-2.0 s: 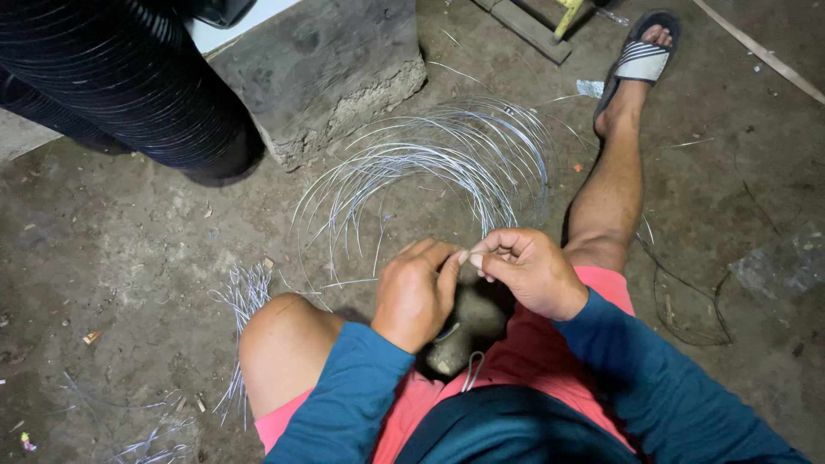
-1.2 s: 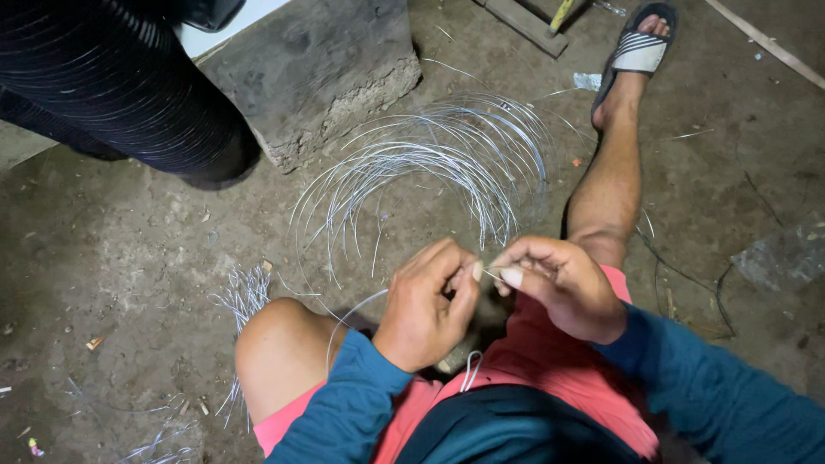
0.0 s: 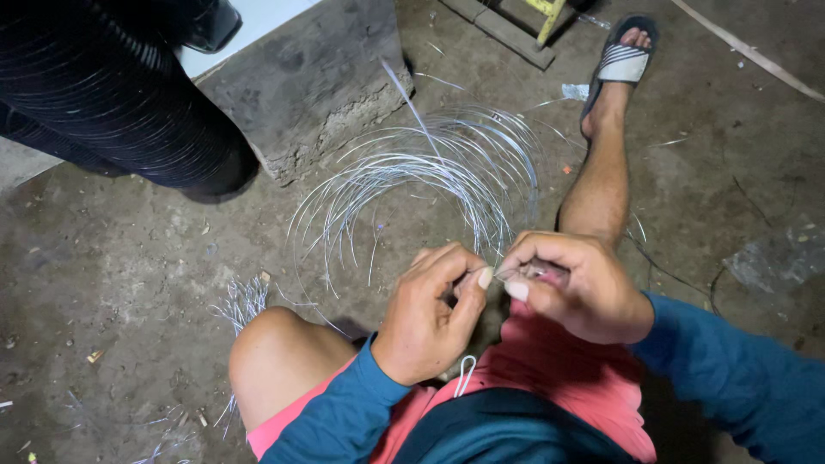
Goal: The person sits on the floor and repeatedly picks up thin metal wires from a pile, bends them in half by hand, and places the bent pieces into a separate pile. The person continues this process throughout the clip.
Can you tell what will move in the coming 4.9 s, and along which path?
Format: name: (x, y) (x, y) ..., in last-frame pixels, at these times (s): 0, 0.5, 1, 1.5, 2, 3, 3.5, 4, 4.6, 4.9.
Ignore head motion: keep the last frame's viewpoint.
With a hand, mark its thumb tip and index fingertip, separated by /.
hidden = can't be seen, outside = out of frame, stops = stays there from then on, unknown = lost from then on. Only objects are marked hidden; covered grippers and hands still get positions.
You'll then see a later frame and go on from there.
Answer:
thin silver wire: (490, 273) (489, 273) (479, 280) (491, 279) (464, 233) hidden hidden hidden hidden hidden
thin silver wire: hidden hidden hidden hidden hidden hidden hidden (526, 205) (475, 270) (446, 279)
left hand: (483, 280)/(478, 282) (481, 286)/(475, 288) (475, 286)/(477, 284) (475, 283)/(479, 284) (365, 282)/(372, 269) (229, 395)/(207, 391) (218, 317)/(178, 307) (336, 207)/(317, 176) (442, 289)/(439, 287) (376, 314)/(380, 308)
right hand: (516, 291)/(511, 276) (503, 287)/(500, 285) (507, 308)/(503, 294) (528, 281)/(530, 270) (579, 211)/(575, 191) (467, 253)/(470, 238) (501, 222)/(502, 224) (539, 220)/(540, 225) (532, 224)/(520, 217) (530, 232)/(520, 232)

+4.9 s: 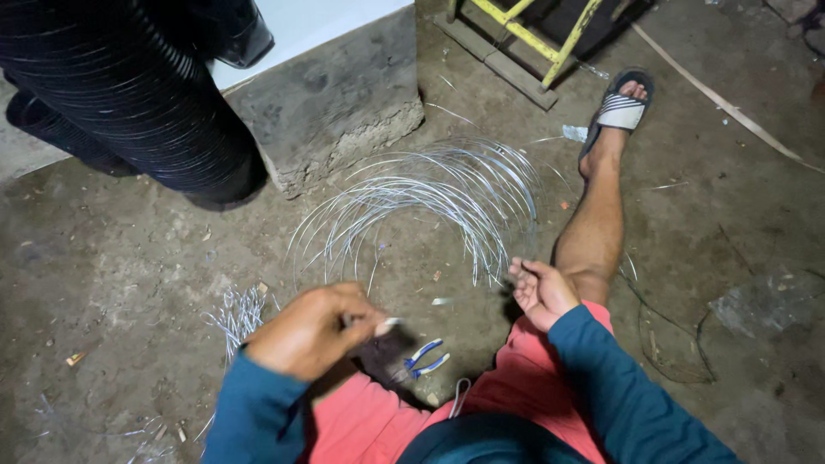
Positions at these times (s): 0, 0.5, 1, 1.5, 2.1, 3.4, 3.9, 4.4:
thin silver wire: (445, 302) (394, 384) (419, 345) (467, 342) (418, 248) (426, 254) (418, 252) (378, 277)
left hand: (380, 331)/(383, 326) (369, 399)/(375, 382) (317, 346)/(319, 318) (330, 283)/(318, 257) (364, 229)/(374, 209) (423, 266)/(434, 261) (412, 260)/(420, 259) (365, 240)/(373, 237)
right hand: (526, 261)/(517, 260) (489, 349)/(488, 360) (516, 304)/(512, 280) (540, 270)/(539, 241) (476, 291)/(465, 273) (435, 250)/(436, 239) (423, 255)/(421, 237) (388, 293)/(386, 279)

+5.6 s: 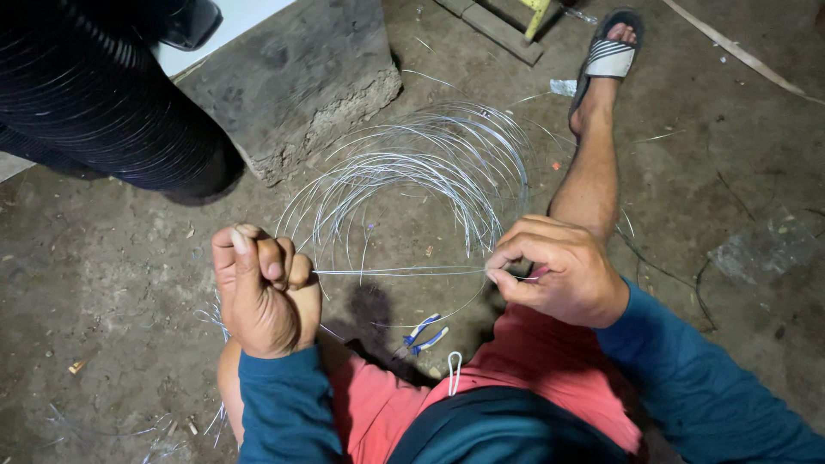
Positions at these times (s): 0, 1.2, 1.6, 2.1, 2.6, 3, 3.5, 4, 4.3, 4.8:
thin silver wire: (397, 272) (460, 251) (458, 263) (454, 257) (464, 263) (470, 281) (491, 290) (496, 297) (504, 287) (498, 282)
left hand: (233, 239)/(248, 236) (457, 273)/(443, 256) (452, 266)/(451, 260) (444, 261)/(447, 257) (455, 270)/(450, 268) (467, 278)/(471, 293) (487, 291)/(479, 295) (490, 293)/(493, 307) (493, 295)/(487, 304) (497, 289)/(487, 296)
right hand: (494, 273)/(498, 267) (481, 257)/(481, 256) (468, 269)/(465, 268) (471, 262)/(462, 265) (472, 267)/(466, 269) (489, 303)/(482, 276) (505, 292)/(500, 298) (527, 317)/(510, 299) (525, 307)/(518, 282) (512, 288)/(506, 289)

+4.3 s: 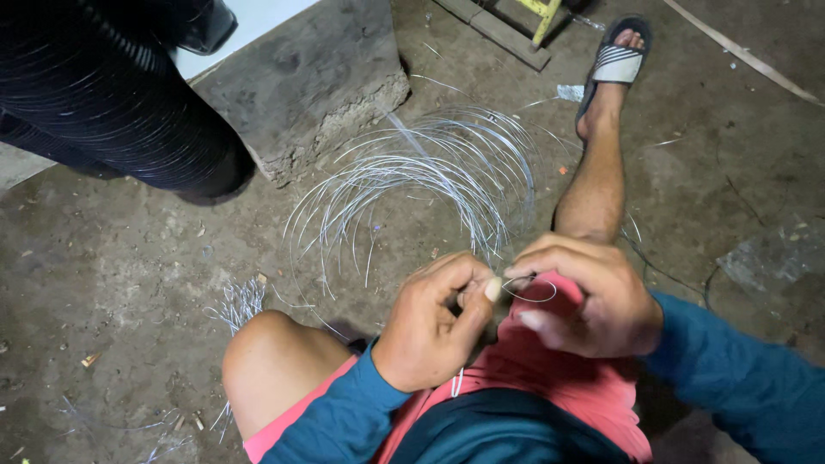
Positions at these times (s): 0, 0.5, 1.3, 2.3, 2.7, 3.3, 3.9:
thin silver wire: (503, 284) (498, 279) (516, 274) (472, 275) (153, 369) hidden hidden
left hand: (492, 291)/(487, 300) (495, 285)/(486, 292) (497, 291)/(505, 260) (372, 380)/(388, 351) (154, 418)/(152, 414) (239, 379)/(195, 372) (168, 317)/(159, 310)
right hand: (524, 303)/(517, 279) (513, 285)/(506, 286) (539, 297)/(520, 283) (504, 221)/(497, 215) (473, 239)/(463, 234) (474, 282)/(469, 273) (451, 303)/(452, 300)

